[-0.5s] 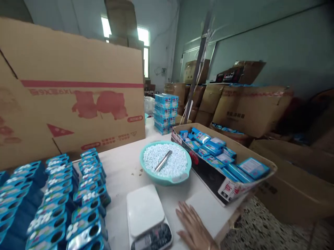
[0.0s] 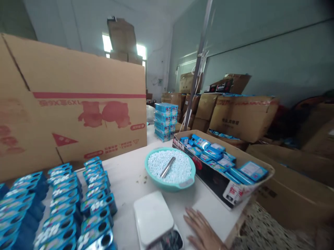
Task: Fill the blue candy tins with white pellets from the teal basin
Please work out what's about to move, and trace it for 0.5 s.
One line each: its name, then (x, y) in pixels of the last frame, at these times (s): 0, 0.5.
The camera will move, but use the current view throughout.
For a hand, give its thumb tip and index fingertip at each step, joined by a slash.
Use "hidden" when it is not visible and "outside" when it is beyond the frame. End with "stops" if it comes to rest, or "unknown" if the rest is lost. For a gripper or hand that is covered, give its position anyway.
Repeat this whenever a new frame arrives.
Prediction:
right hand: (189, 236)/(183, 216) (180, 212)/(174, 200)

